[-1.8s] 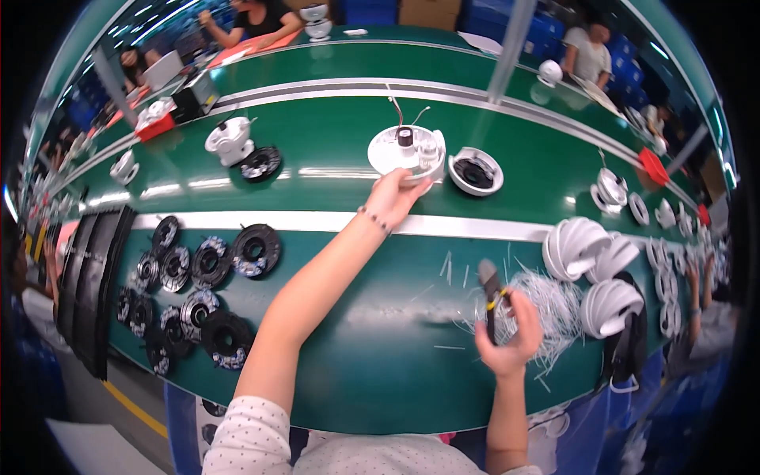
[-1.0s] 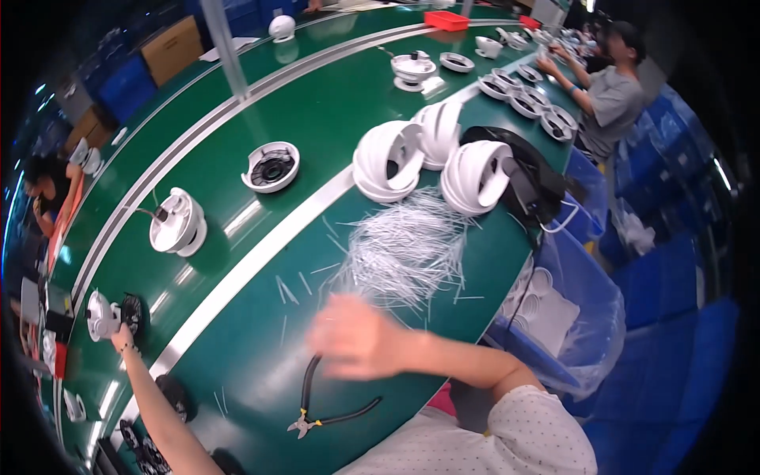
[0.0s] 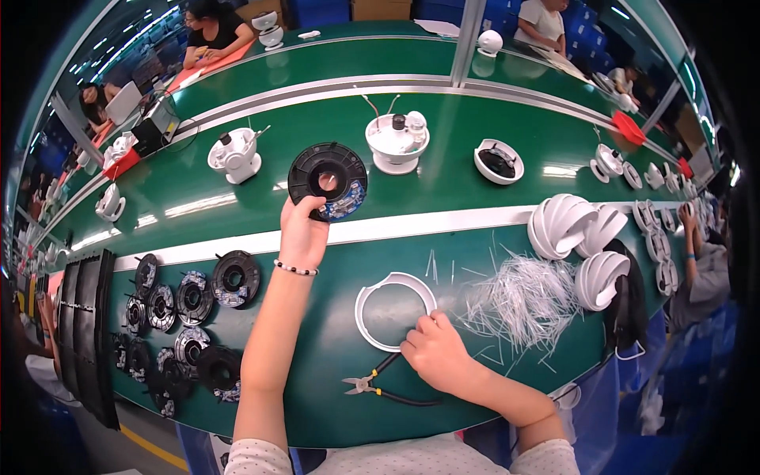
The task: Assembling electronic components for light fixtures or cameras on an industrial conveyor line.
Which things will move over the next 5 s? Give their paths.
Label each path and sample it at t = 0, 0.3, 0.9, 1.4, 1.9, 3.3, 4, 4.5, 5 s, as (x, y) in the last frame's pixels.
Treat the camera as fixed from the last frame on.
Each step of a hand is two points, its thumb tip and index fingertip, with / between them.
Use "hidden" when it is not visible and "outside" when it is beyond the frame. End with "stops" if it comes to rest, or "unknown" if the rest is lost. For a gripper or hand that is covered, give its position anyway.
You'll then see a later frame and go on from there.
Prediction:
black and yellow cutting pliers: (374, 384) (374, 384) (374, 384) (374, 384) (374, 384) (374, 384) (391, 387) (500, 300) (504, 251)
white camera body with lens: (235, 156) (235, 156) (235, 156) (235, 156) (235, 156) (235, 156) (363, 135) (415, 166) (471, 224)
black disc with circuit board: (328, 182) (329, 188) (383, 217) (380, 231) (386, 236) (390, 178) (507, 166) stops
white plastic ring cover: (395, 311) (393, 309) (414, 219) (396, 231) (398, 235) (392, 181) (500, 170) stops
left hand: (321, 198)/(318, 174) (338, 206)/(331, 178) (377, 258)/(395, 200) (347, 210)/(388, 201) (348, 222)/(391, 206) (358, 167)/(375, 164) (344, 136)/(347, 135) (374, 189)/(378, 160) (411, 244)/(413, 199)
right hand: (414, 358)/(416, 348) (390, 356)/(398, 279) (395, 259)/(457, 196) (382, 274)/(447, 194) (386, 278)/(438, 195) (385, 371)/(391, 304) (425, 389)/(407, 358) (493, 348)/(485, 287) (491, 302)/(520, 255)

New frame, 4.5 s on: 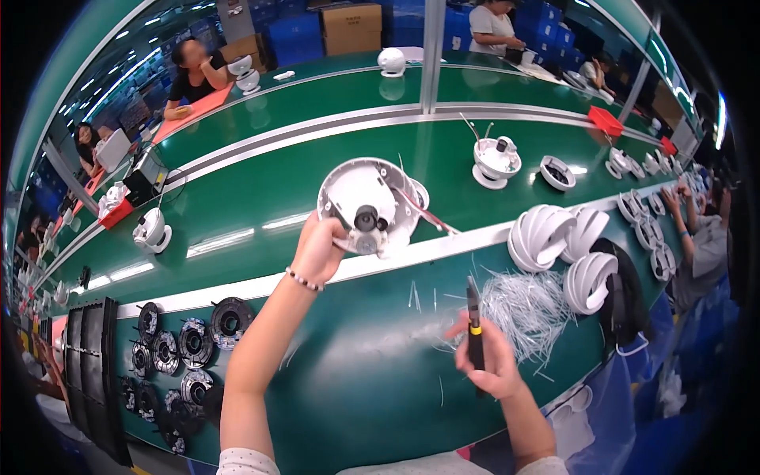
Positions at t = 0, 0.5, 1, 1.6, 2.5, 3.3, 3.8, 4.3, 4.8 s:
black and yellow cutting pliers: (475, 325) (478, 280) (471, 277) (469, 279) (396, 368) (297, 397) stops
white camera body with lens: (368, 208) (471, 285) (462, 291) (453, 286) (339, 184) (289, 214) stops
black disc with circuit board: (232, 323) (232, 323) (232, 323) (232, 323) (232, 323) (232, 323) (225, 318) (260, 335) (282, 345)
white plastic ring cover: hidden hidden hidden hidden hidden (593, 275) (366, 347) (336, 365) (295, 341)
left hand: (342, 232)/(345, 202) (382, 281)/(380, 237) (391, 290)/(382, 237) (392, 286)/(386, 236) (320, 186)/(328, 188) (194, 237)/(196, 232) (223, 312)/(216, 294) (257, 347)/(243, 333) (293, 374)/(270, 336)
right hand: (475, 373)/(461, 314) (468, 328)/(491, 278) (460, 322)/(484, 275) (459, 322)/(479, 278) (403, 403)/(402, 364) (598, 259)/(603, 260) (393, 382)/(385, 382) (346, 400)/(323, 334) (284, 386)/(298, 302)

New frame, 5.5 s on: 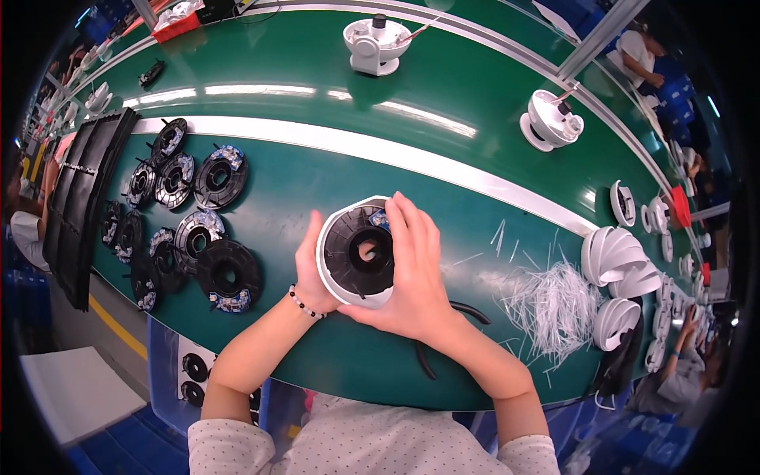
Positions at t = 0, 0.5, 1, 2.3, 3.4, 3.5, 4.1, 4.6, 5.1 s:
black and yellow cutting pliers: (425, 323) (425, 323) (425, 323) (379, 281) (477, 230) (481, 230) (487, 219) (480, 226) (477, 232)
white camera body with lens: (376, 45) (376, 45) (376, 45) (376, 45) (486, 144) (496, 149) (484, 160) (482, 162) (479, 166)
black disc with circuit board: (365, 251) (361, 252) (374, 253) (435, 102) stops
white plastic ring cover: (362, 253) (359, 253) (372, 252) (435, 102) stops
left hand: (308, 211)/(372, 207) (322, 218)/(378, 216) (332, 214)/(381, 215) (335, 53)/(330, 29) (412, 153)/(422, 146) (419, 162)/(429, 153) (416, 173)/(421, 147) (417, 172)/(425, 151) (417, 175)/(426, 153)
right hand: (353, 301)/(394, 201) (358, 300)/(381, 204) (367, 303)/(384, 200) (402, 339)/(410, 286) (468, 261)/(494, 231) (472, 259)/(499, 230) (479, 250)/(505, 225) (470, 250)/(484, 232) (466, 251)/(481, 231)

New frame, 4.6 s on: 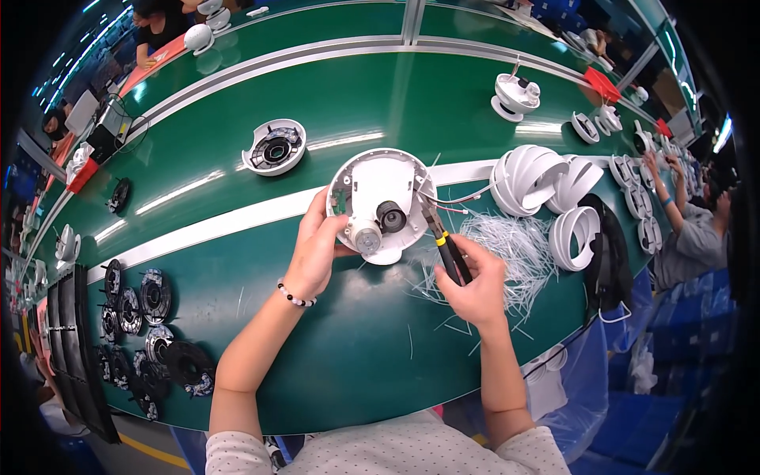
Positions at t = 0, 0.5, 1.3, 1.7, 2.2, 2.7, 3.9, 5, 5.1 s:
black and yellow cutting pliers: (441, 235) (441, 242) (482, 246) (416, 320) (389, 284) (377, 288) (294, 346) stops
white camera body with lens: (381, 204) (382, 209) (360, 155) (426, 111) (406, 126) stops
black disc with circuit board: (119, 195) (119, 195) (119, 195) (119, 195) (119, 195) (119, 195) (185, 159) (212, 150) (225, 139)
left hand: (344, 216)/(345, 185) (345, 218)/(347, 186) (332, 173)/(345, 163) (421, 110)/(429, 114) (217, 212)/(238, 193) (146, 348)/(145, 323) (181, 141)/(174, 146) (208, 147)/(205, 139) (221, 142)/(214, 140)
right hand: (440, 269)/(448, 241) (437, 270)/(445, 241) (481, 289)/(451, 245) (429, 342)/(400, 306) (402, 320)/(366, 294) (401, 329)/(358, 305) (493, 237)/(515, 215) (460, 189)/(474, 177) (385, 232)/(385, 213)

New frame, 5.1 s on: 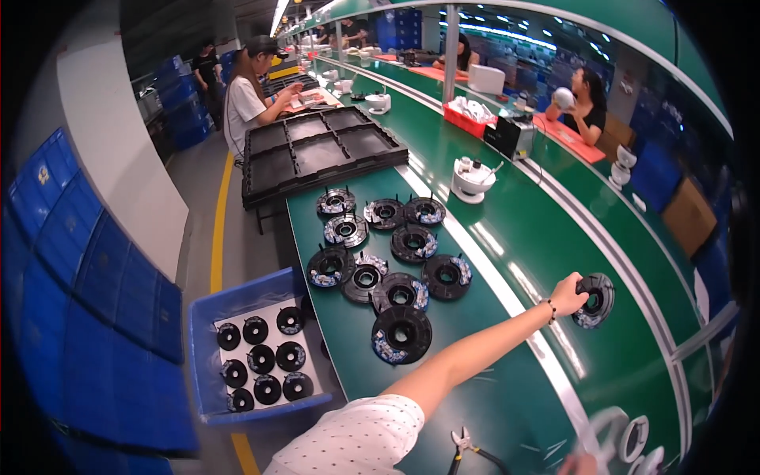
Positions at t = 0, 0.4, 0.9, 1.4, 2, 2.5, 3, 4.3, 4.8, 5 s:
black disc with circuit board: (591, 299) (577, 305) (568, 319) (541, 329) (541, 330) (549, 368) (533, 379) (523, 363) (531, 375) (562, 354)
white plastic ring cover: (603, 436) (531, 416) (549, 406) (517, 416) (533, 415) (565, 376) (550, 373) (525, 361) (532, 374) (566, 354)
left hand: (583, 293)/(579, 282) (568, 304)/(566, 292) (558, 326)/(554, 306) (532, 335)/(532, 316) (531, 337)/(534, 319) (537, 389)/(558, 350) (541, 347)/(556, 368) (525, 323)/(548, 350) (536, 355)/(553, 356) (561, 326)/(569, 334)
right hand: (569, 462)/(584, 455) (493, 440)/(514, 415) (521, 426)/(579, 384) (495, 430)/(510, 413) (504, 425)/(549, 385) (558, 381)/(598, 369) (531, 386)/(584, 354) (497, 381)/(562, 347) (507, 380)/(562, 356) (518, 411)/(562, 385)

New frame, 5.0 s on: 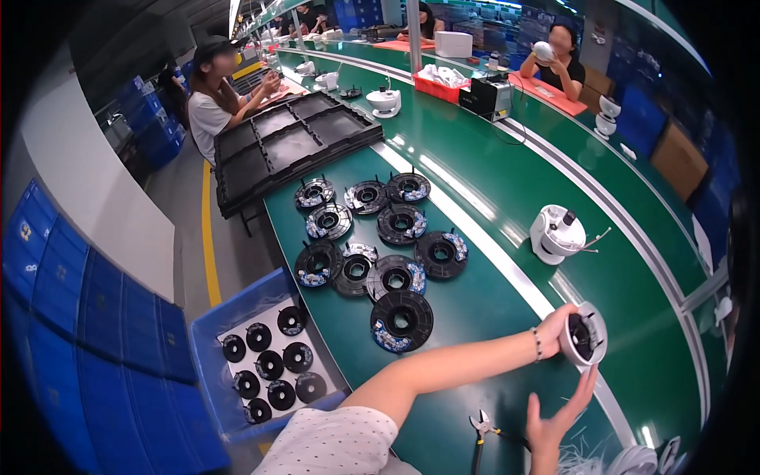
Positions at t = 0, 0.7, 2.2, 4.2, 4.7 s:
black and yellow cutting pliers: (486, 431) (518, 443) (630, 317) (693, 390) (450, 461)
white camera body with lens: (557, 233) (557, 233) (599, 288) (639, 332) (639, 332)
black disc with circuit board: (581, 335) (620, 332) stops
white plastic ring cover: (584, 335) (622, 333) stops
left hand: (578, 307)/(587, 315) (603, 350)/(607, 311) (623, 273)/(618, 271) (588, 432)/(609, 408) (405, 328)/(410, 315)
right hand: (540, 398)/(583, 371) (527, 467)/(541, 442) (627, 348)/(644, 331) (662, 406)/(684, 382) outside/(484, 453)

